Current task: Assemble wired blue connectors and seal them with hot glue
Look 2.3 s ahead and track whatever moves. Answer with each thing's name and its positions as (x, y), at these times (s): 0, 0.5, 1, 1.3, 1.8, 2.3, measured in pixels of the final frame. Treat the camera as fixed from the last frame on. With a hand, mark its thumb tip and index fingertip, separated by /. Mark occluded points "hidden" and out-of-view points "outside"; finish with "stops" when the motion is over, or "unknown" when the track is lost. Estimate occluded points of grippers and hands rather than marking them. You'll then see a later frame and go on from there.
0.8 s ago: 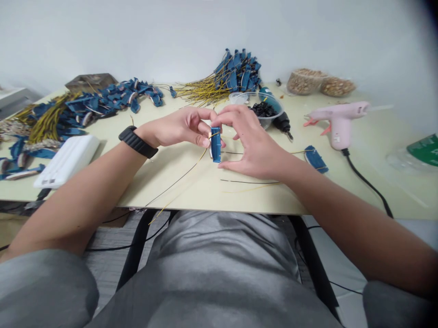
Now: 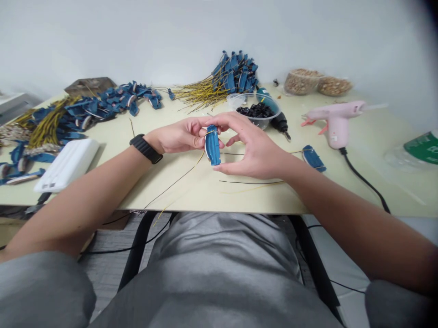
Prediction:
left hand: (213, 147)/(226, 135) (212, 144)/(220, 139) (209, 145)/(212, 138) (208, 148)/(210, 144) (192, 161)/(196, 162) (194, 145)/(193, 135)
right hand: (217, 166)/(197, 131) (219, 164)/(204, 130) (220, 159)/(212, 130) (219, 160)/(212, 131) (220, 161)/(212, 131) (221, 158)/(216, 133)

